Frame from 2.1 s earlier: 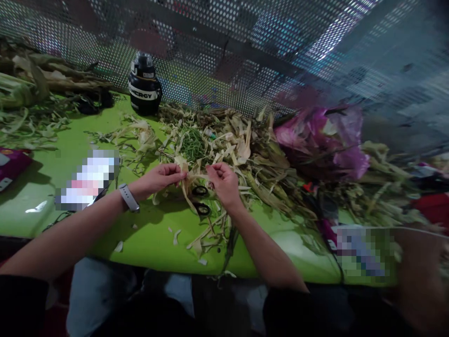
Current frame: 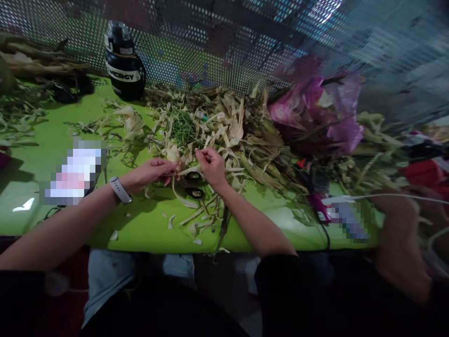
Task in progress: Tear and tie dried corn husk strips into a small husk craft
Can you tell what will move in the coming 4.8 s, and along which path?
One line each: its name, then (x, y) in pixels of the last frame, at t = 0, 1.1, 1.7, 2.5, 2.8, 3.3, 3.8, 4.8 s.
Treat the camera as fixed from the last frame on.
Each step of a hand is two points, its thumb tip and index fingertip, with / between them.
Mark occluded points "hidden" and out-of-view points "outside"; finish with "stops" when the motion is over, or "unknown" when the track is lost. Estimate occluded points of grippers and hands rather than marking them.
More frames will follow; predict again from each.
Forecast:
pale corn husk strip craft: (177, 174) (173, 162) (178, 162) (181, 163) (183, 163) (182, 164) (175, 163) (182, 166)
left hand: (181, 166)/(173, 179) (178, 159)/(175, 155) (177, 160)/(176, 160) (183, 169)/(179, 168) (182, 163)/(179, 167) (183, 166)/(179, 165) (177, 162)/(173, 162) (182, 170)/(179, 163)
right hand: (197, 151)/(199, 158) (169, 185)/(172, 187) (183, 169)/(184, 170) (188, 162)/(188, 166) (190, 159)/(190, 165) (187, 162)/(189, 163) (181, 173)/(179, 171) unknown

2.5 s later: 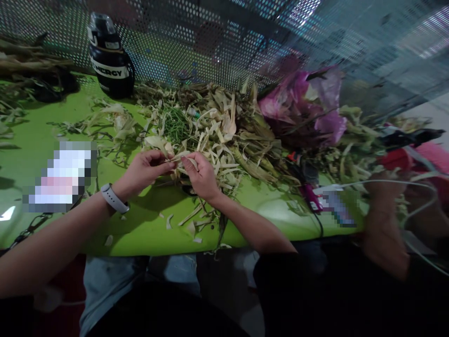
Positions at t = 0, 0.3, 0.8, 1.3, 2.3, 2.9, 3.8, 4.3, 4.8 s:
left hand: (179, 166)/(174, 166) (177, 161)/(174, 165) (179, 164)/(174, 163) (172, 160)/(168, 160) (177, 168)/(175, 161) (165, 152)/(162, 143) (175, 167)/(174, 150) (178, 164)/(175, 166) (168, 155)/(167, 153)
right hand: (183, 159)/(184, 164) (185, 157)/(186, 163) (183, 160)/(184, 161) (176, 172)/(174, 170) unknown

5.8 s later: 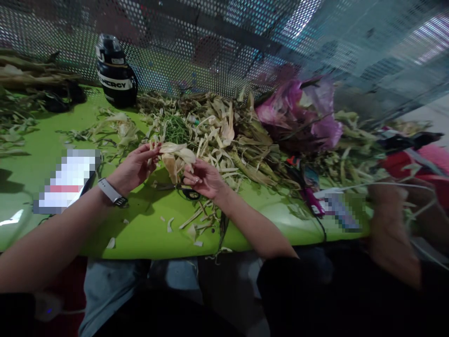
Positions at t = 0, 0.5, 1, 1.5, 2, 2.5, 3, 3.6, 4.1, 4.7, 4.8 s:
pale corn husk strip craft: (173, 154) (178, 160) (179, 171) (177, 172) (176, 171) (176, 170) (175, 170) (183, 189) (186, 192) (178, 172) (177, 169)
left hand: (161, 152)/(158, 148) (169, 160)/(164, 157) (178, 174)/(172, 168) (181, 178)/(177, 173) (180, 181)/(177, 174) (179, 179)/(173, 177) (178, 176)/(172, 178) (184, 198)/(177, 202) (188, 200)/(183, 204) (181, 170)/(182, 166) (181, 169)/(182, 167)
right hand: (188, 167)/(185, 163) (202, 154)/(200, 150) (191, 161)/(191, 166) (179, 173)/(185, 180) (177, 173)/(182, 165) (180, 176)/(180, 157) (183, 173)/(183, 157) (181, 169)/(184, 173) (188, 164)/(187, 164) (187, 167)/(189, 171) (186, 168)/(189, 171)

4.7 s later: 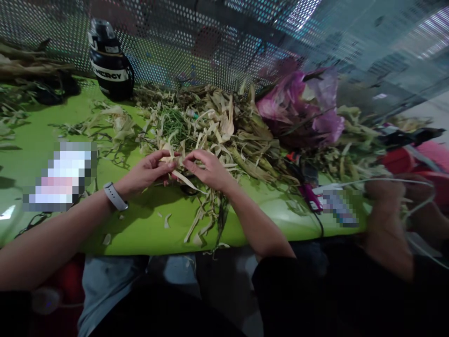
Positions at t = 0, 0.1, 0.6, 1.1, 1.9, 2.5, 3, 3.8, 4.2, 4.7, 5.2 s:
pale corn husk strip craft: (175, 168) (174, 164) (177, 168) (170, 160) (173, 163) (173, 163) (167, 168) (171, 164) (172, 168) (170, 158) (169, 162)
left hand: (178, 165)/(180, 161) (177, 164)/(179, 162) (181, 176)/(175, 180) (176, 165)/(174, 165) (170, 156)/(178, 162) (178, 163)/(181, 161) (177, 161)/(180, 160) (179, 166)/(165, 186) (179, 173)/(171, 189) (175, 158)/(175, 168) (176, 161)/(170, 171)
right hand: (184, 162)/(186, 166) (184, 163)/(187, 166) (183, 162)/(186, 165) (177, 172)/(184, 178) (194, 159)/(194, 164) (165, 182)/(171, 188) (163, 195)/(171, 202) (181, 169)/(182, 171) (184, 164)/(185, 167) (183, 166)/(184, 167) (175, 174)/(178, 179)

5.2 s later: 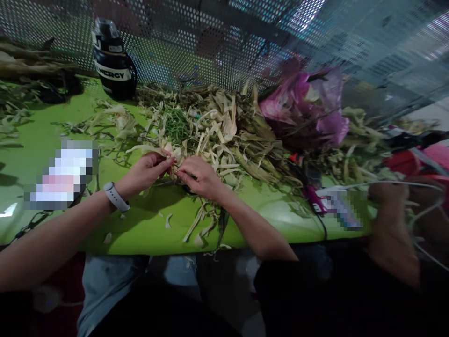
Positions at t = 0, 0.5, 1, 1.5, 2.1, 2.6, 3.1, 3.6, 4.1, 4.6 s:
pale corn husk strip craft: (170, 161) (178, 175) (180, 173) (178, 169) (179, 171) (169, 157) stops
left hand: (178, 160)/(172, 171) (186, 180)/(177, 192) (191, 190)/(180, 202) (185, 169)/(185, 184) (180, 166)/(181, 180) (170, 152)/(178, 152) (174, 159)/(180, 158) (181, 166)/(184, 158) (179, 164)/(182, 159) (178, 161)/(177, 168)
right hand: (177, 174)/(179, 178) (186, 167)/(179, 163) (178, 175)/(175, 175) (190, 161)/(188, 174) (199, 152)/(198, 154) (170, 177)/(172, 178) (169, 175)/(175, 183) (172, 177)/(178, 183) (170, 181)/(178, 187) (184, 166)/(183, 161)

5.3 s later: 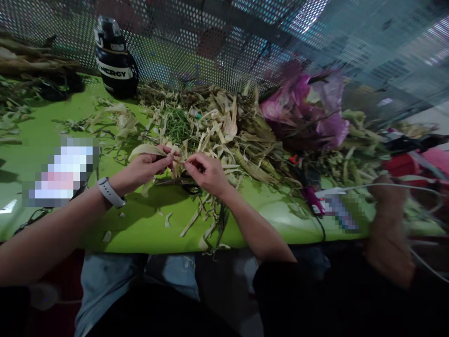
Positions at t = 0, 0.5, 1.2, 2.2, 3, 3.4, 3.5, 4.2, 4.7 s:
pale corn husk strip craft: (172, 157) (176, 163) (176, 168) (185, 165) (173, 154) (175, 158) (174, 158) (171, 147) (161, 146)
left hand: (178, 159)/(176, 165) (182, 170)/(182, 160) (184, 179)/(171, 191) (183, 173)/(185, 179) (169, 150)/(174, 155) (175, 157)/(172, 163) (176, 158)/(171, 166) (173, 153)/(178, 147) (172, 151)/(172, 148)
right hand: (186, 165)/(187, 166) (191, 159)/(188, 159) (195, 166)/(186, 169) (198, 150)/(192, 151) (215, 137)/(210, 139) (187, 166)/(188, 169) (190, 162)/(191, 170) (205, 150)/(203, 146) (172, 177)/(171, 177)

